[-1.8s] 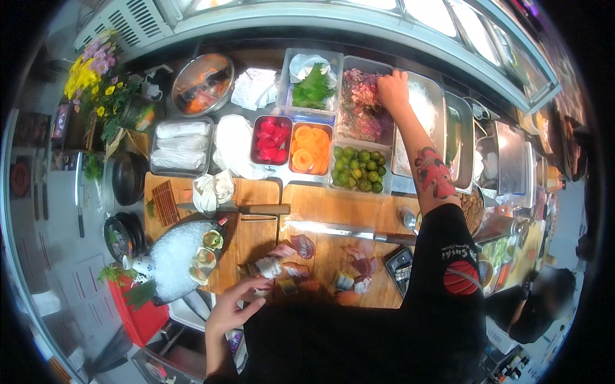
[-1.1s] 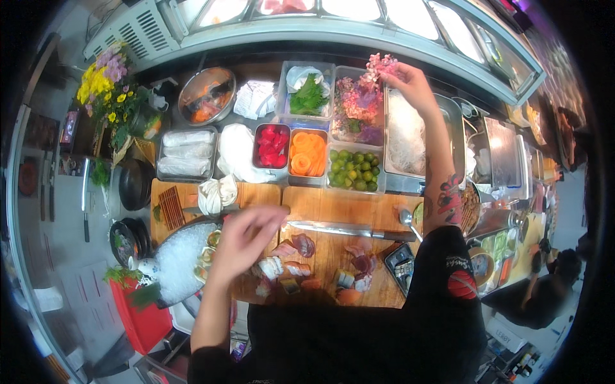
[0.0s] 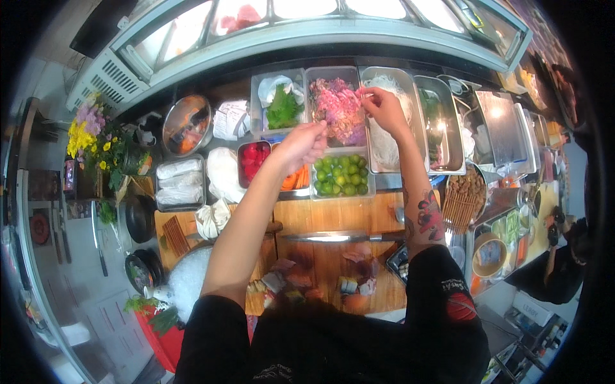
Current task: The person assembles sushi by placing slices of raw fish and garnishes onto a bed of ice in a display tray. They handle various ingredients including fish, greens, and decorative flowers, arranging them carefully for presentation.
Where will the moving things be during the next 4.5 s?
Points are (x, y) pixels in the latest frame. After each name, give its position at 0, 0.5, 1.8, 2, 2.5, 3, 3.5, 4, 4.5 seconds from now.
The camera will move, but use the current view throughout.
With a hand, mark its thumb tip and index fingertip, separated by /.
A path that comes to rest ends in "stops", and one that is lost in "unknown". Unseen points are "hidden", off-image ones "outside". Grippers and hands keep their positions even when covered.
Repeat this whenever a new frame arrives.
pink flower sprig: (341, 104) (326, 147) (160, 315) (155, 306) (161, 307) stops
black boat-shaped tray of ice: (189, 276) (189, 276) (189, 276) (189, 276) (189, 276) (189, 276) (189, 276) (197, 291) (195, 291)
left hand: (323, 127)/(322, 137) (314, 171)/(321, 174) (175, 329)/(169, 324) (176, 335)/(170, 329) (177, 338)/(174, 332) (177, 329)/(170, 320) (176, 336)/(170, 330) (167, 326)/(161, 322) (167, 321)/(161, 318)
right hand: (361, 102)/(360, 97) (329, 159)/(320, 155) (168, 326)/(166, 322) (162, 315)/(160, 311) (169, 316)/(170, 313) (170, 315)/(172, 309) (167, 314)/(169, 309) (190, 332)/(190, 326) (204, 334)/(203, 328)

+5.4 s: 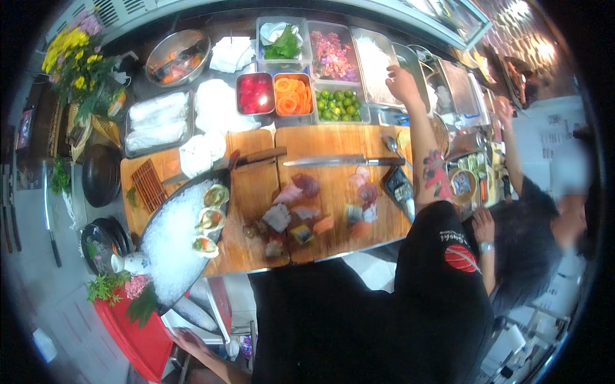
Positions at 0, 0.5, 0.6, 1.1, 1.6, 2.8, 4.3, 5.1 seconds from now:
handful of shredded white radish: hidden (398, 60) (394, 59) (417, 51) (165, 219) (176, 222) (166, 228) (166, 228)
left hand: (177, 331)/(170, 327) (250, 339)/(246, 329) (243, 336)/(236, 329) (215, 348)/(208, 339) (159, 300)/(120, 288) (156, 250)/(149, 239) (172, 224)/(166, 209) (174, 227)/(161, 211)
right hand: (378, 78)/(379, 67) (402, 62)/(408, 54) (399, 60)/(403, 51) (430, 52)/(425, 46) (154, 246)/(143, 239) (176, 224)/(155, 216) (376, 76)/(379, 74) (249, 142)/(237, 133)

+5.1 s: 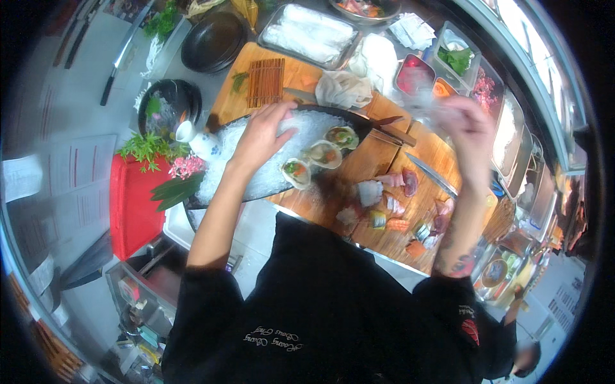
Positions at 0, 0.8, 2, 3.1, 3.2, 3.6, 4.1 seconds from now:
handful of shredded white radish: (423, 104) (311, 118) (305, 120) stops
green shiso leaf: hidden hidden hidden (464, 71) (477, 92) (326, 200) (316, 190)
left hand: (293, 130)/(293, 108) (291, 123)/(296, 109) (315, 138)/(318, 114) (271, 234)/(269, 208) (280, 244)/(280, 218) (318, 221)/(319, 205) (313, 212)/(301, 198)
right hand: (442, 118)/(442, 105) (320, 121)/(317, 112) (455, 68)/(456, 65) (468, 74)/(464, 69) (486, 96)/(481, 86) (323, 213)/(331, 196) (366, 208)/(371, 197)

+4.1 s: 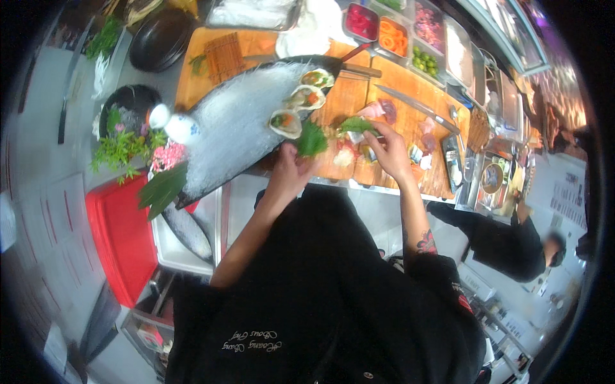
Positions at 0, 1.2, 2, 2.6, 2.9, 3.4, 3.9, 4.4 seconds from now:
green shiso leaf: (310, 139) (330, 127) (205, 104) stops
green shiso leaf: (356, 125) (370, 103) (357, 93) (348, 87) (384, 101) (409, 126) (379, 132) (337, 174)
left hand: (316, 161)/(297, 153) (332, 129)/(326, 121) (218, 119)/(210, 108) (226, 112)/(222, 103) (386, 136)/(380, 117) (412, 135)/(411, 131) (381, 148)/(380, 141) (316, 189)/(314, 176)
right hand: (367, 137)/(366, 127) (379, 101)/(376, 77) (204, 105)/(206, 95) (346, 100)/(358, 81) (395, 115)/(402, 100) (417, 151)/(412, 148) (393, 155)/(386, 158) (355, 212)/(364, 177)

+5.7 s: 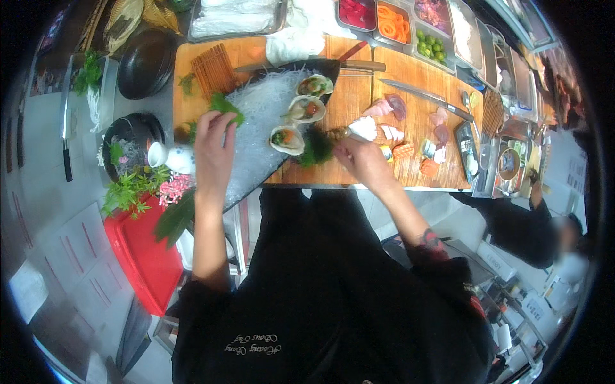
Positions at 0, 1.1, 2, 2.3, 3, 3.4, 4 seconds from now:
green shiso leaf: (226, 107) (215, 119) (226, 120) (234, 116) (226, 116) (221, 111) hidden
green shiso leaf: (316, 146) (299, 152) (271, 99) (260, 103) (262, 106) (242, 129) (254, 97)
left hand: (233, 125)/(232, 113) (289, 169)/(291, 155) (221, 114)/(223, 106) (229, 108)/(229, 99) (220, 126)/(203, 110) (217, 129)/(205, 112) (239, 118)/(238, 109)
right hand: (338, 152)/(341, 145) (306, 166)/(311, 150) (278, 107)/(280, 100) (268, 107)/(269, 97) (270, 112)/(270, 101) (249, 134)/(240, 119) (261, 104)/(257, 86)

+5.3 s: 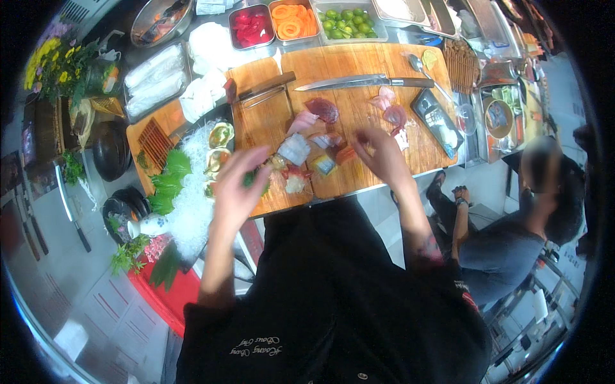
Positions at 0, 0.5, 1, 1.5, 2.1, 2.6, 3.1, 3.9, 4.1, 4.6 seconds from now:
pale pink fish slice: (300, 125) (313, 118) (391, 102) (387, 105) (379, 107) (379, 107) (379, 107) hidden hidden hidden
striped orange salmon slices: (346, 154) (346, 154) (346, 154) (346, 154) (345, 162) (354, 162) (359, 155) (189, 199) (160, 221) (161, 212)
left hand: (266, 172)/(264, 151) (311, 118)/(308, 108) (383, 100)/(400, 90) (383, 111)/(393, 104) (324, 189)/(324, 175) (349, 164)/(356, 148) (362, 153)/(357, 145) (193, 220)/(184, 206) (156, 234)/(148, 223) (153, 222)/(145, 213)
right hand: (355, 143)/(356, 134) (407, 125)/(411, 112) (402, 124)/(412, 106) (401, 126)/(402, 115) (360, 164)/(350, 160) (360, 174)/(364, 152) (358, 160)/(363, 152) (205, 210)/(200, 193) (165, 229)/(162, 217) (164, 222)/(155, 214)

